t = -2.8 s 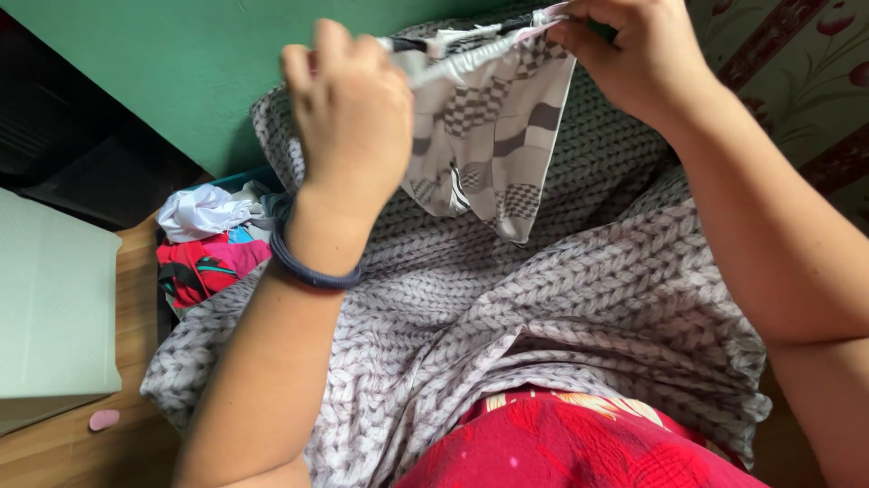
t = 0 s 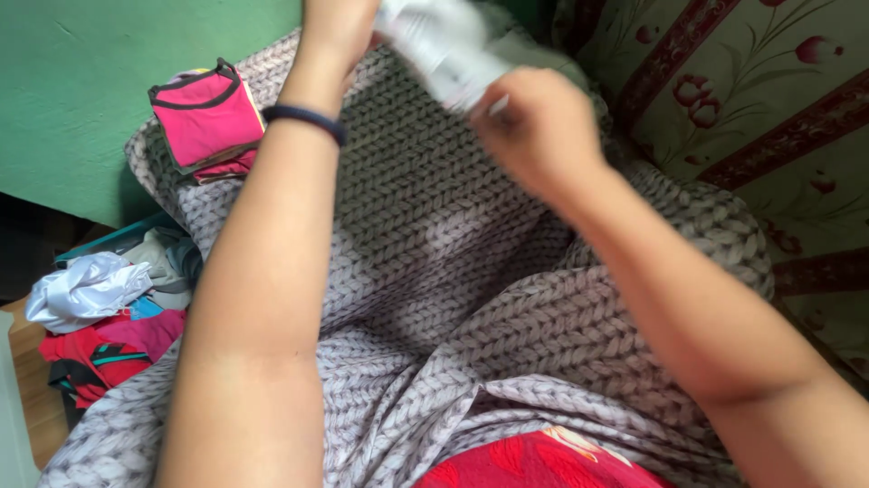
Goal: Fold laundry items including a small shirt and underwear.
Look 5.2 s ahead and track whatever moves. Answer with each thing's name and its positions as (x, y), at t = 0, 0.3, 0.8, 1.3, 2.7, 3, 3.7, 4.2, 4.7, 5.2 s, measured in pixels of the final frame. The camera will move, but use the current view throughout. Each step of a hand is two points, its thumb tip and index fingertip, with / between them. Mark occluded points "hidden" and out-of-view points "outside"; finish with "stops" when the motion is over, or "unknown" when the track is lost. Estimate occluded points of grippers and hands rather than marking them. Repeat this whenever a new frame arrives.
white and gray checkered pants: (441, 52) (411, 143) (387, 151) (377, 169) (359, 166) (359, 166) (359, 166) (359, 168) (359, 184) (358, 192)
left hand: outside (305, 144)/(273, 110) (367, 196)/(355, 175) (365, 232)/(331, 201) (359, 240)/(333, 204) (362, 241)/(329, 206) (363, 244)/(325, 211) (343, 268)/(326, 251) (321, 257)/(316, 257) (294, 241)/(299, 243)
right hand: (480, 122)/(485, 111) (376, 218)/(378, 211) (455, 157)/(442, 140) (492, 152)/(496, 146) (356, 232)/(352, 197) (396, 211)/(396, 173) (458, 174)/(467, 138) (494, 180)/(485, 171) (489, 123)/(477, 110) (405, 85)/(408, 83)

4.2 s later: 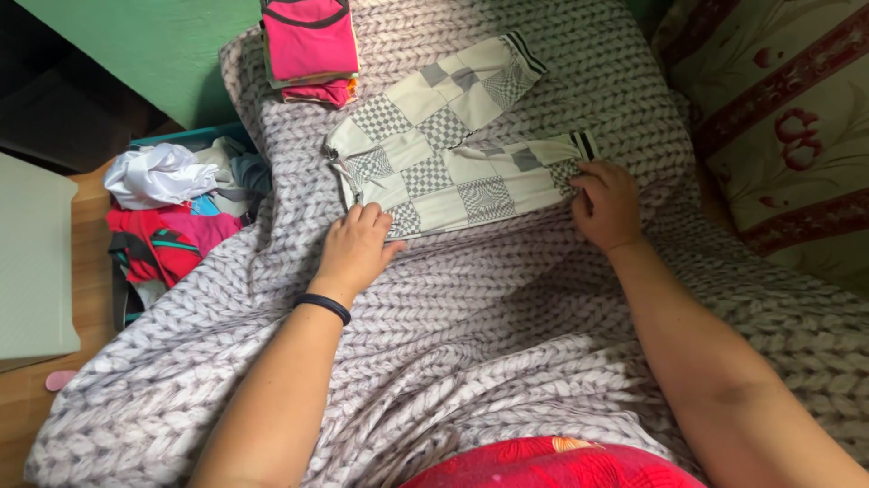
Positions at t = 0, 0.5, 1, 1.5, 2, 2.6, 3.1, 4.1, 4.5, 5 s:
white and gray checkered pants: (448, 146) (446, 164) (430, 166) (420, 156) (410, 118) (416, 108) (415, 164) (425, 169) (441, 169) (441, 169)
left hand: (401, 245)/(388, 223) (385, 231)/(378, 228) (356, 203)/(360, 206) (347, 191)/(340, 188) (328, 172)/(326, 163) (316, 157)/(314, 147) (353, 209)/(360, 204) (394, 212)/(376, 206) (407, 203)/(377, 162) (426, 223)/(380, 174)
right hand: (581, 192)/(575, 180) (603, 131)/(594, 113) (514, 63)/(517, 61) (487, 80)/(485, 67) (534, 72)/(530, 69) (560, 106)/(562, 103) (546, 189)/(542, 181) (543, 179)/(542, 168) (415, 199)/(419, 159) (498, 174)/(521, 133)

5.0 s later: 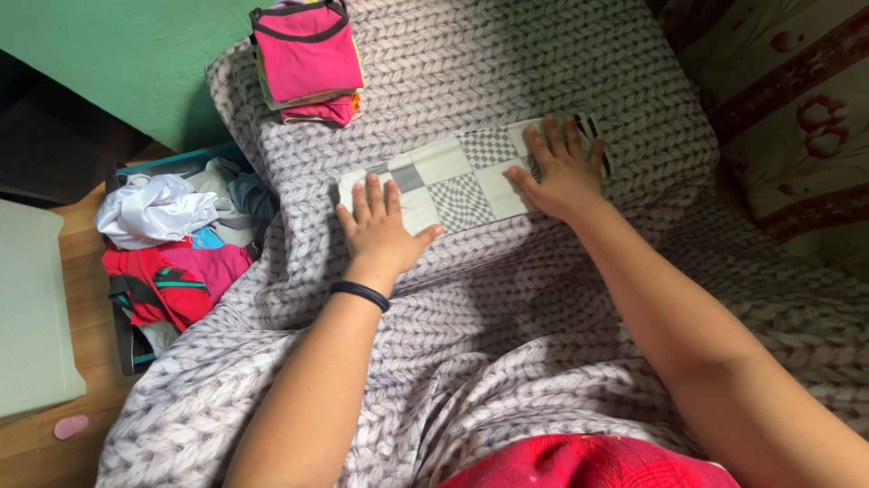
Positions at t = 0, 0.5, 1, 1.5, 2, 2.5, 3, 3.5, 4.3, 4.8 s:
white and gray checkered pants: (468, 179) (468, 179) (482, 182) (485, 191) (513, 183) (515, 185) (514, 169) (513, 174) (493, 198) (502, 193)
left hand: (441, 228)/(389, 180) (422, 214)/(387, 175) (398, 207)/(366, 186) (398, 183)/(357, 154) (461, 220)/(454, 182) (472, 249)/(467, 209) (463, 235)/(459, 183) (458, 229)/(460, 187) (440, 164)/(460, 186) (466, 191)/(449, 155)
right hand: (511, 171)/(531, 127) (484, 183)/(497, 134) (423, 230)/(429, 181) (423, 196)/(423, 175) (500, 169)/(511, 150) (503, 178)/(517, 167) (463, 213)/(455, 177) (481, 257)/(480, 200) (556, 162)/(529, 171) (549, 168)/(549, 163)

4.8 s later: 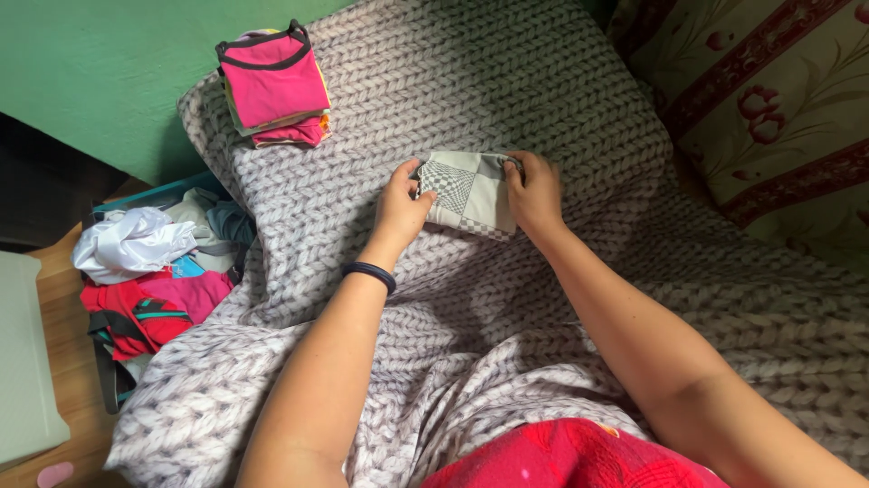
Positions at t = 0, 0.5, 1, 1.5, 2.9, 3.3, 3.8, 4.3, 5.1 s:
white and gray checkered pants: (467, 192) (476, 186) (476, 186) (476, 186) (431, 203) (436, 201) (438, 203) stops
left hand: (433, 194)/(414, 161) (460, 207)/(461, 169) (458, 209)/(453, 168) (410, 219)/(407, 217) (464, 240)/(431, 188) (450, 242)/(432, 177) (436, 202)/(426, 174) (437, 210)/(427, 171) (436, 199)/(411, 190)
right hand: (508, 164)/(509, 161) (465, 195)/(470, 165) (458, 203)/(471, 164) (489, 249)/(500, 217) (432, 196)/(429, 171) (434, 194)/(441, 165) (438, 195)/(439, 162) (440, 205)/(443, 171) (465, 212)/(483, 179)

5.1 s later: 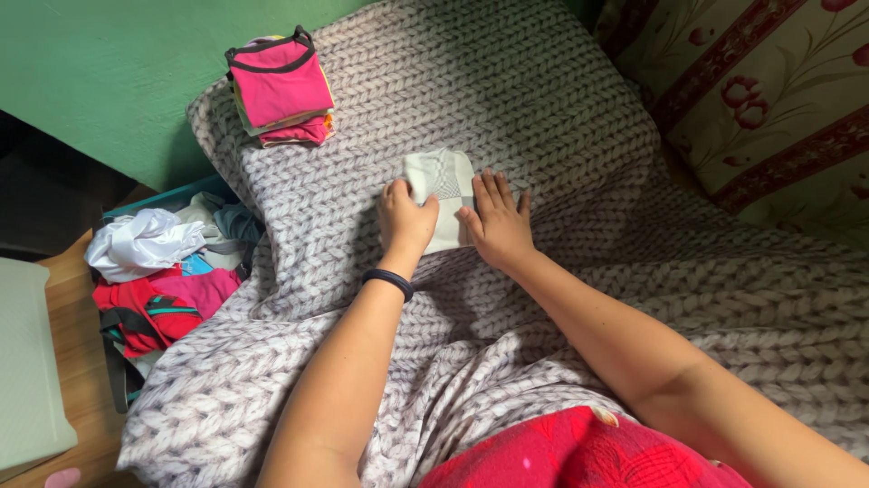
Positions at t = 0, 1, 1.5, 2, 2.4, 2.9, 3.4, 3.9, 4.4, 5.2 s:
white and gray checkered pants: (441, 199) (449, 204) (415, 207) (333, 138) (273, 62) (262, 68) (255, 95) stops
pink underwear with black trim: (204, 289) (204, 289) (204, 289) (204, 289) (204, 289) (204, 289) (204, 289) (204, 289) (219, 320) (198, 198)
left hand: (433, 197)/(408, 190) (413, 163)/(420, 162) (341, 165)/(348, 157) (318, 192)/(290, 179) (277, 210)/(263, 198) (274, 186)/(258, 173) (246, 212)/(230, 202) (122, 254)/(119, 241) (85, 265)/(83, 250) (259, 223)/(182, 187)
right hand: (461, 209)/(478, 176) (476, 176)/(463, 178) (439, 172)/(430, 174) (361, 110)/(353, 108) (310, 27)/(305, 19) (299, 63)/(288, 13) (262, 128)/(253, 84) (221, 211)/(222, 200) (246, 311)/(233, 307) (199, 125)/(197, 126)

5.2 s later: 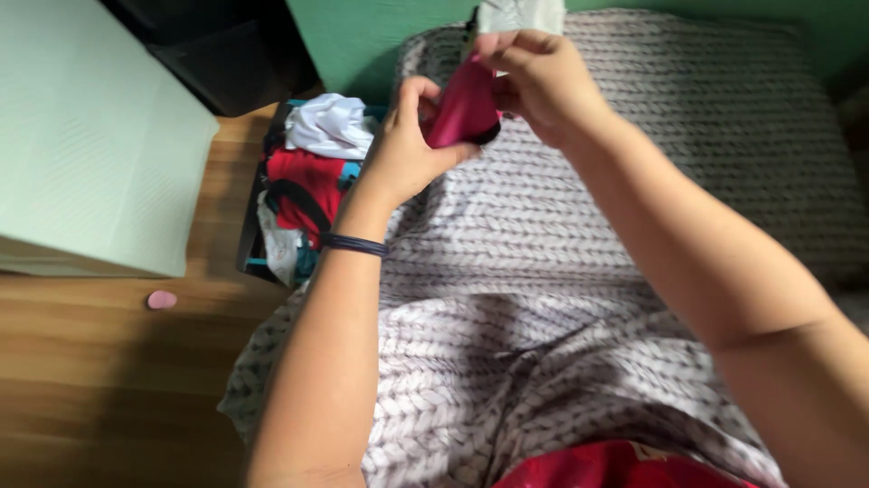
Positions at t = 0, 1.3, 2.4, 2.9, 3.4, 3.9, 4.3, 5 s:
pink underwear with black trim: (466, 106) (643, 185) (571, 180) (627, 192) (630, 200) (647, 185) stops
left hand: (478, 151)/(435, 94) (544, 144)/(542, 148) (499, 207)/(499, 191) (585, 174)/(591, 152) (600, 158)/(599, 151) (584, 168)/(586, 164) (608, 161)/(616, 137) (606, 114)/(629, 122)
right hand: (489, 49)/(480, 50) (747, 131)/(722, 117) (614, 196)/(611, 167) (608, 180)/(606, 170) (595, 197)/(608, 161) (659, 138)/(645, 132) (660, 150)/(638, 149) (654, 152)/(625, 159)

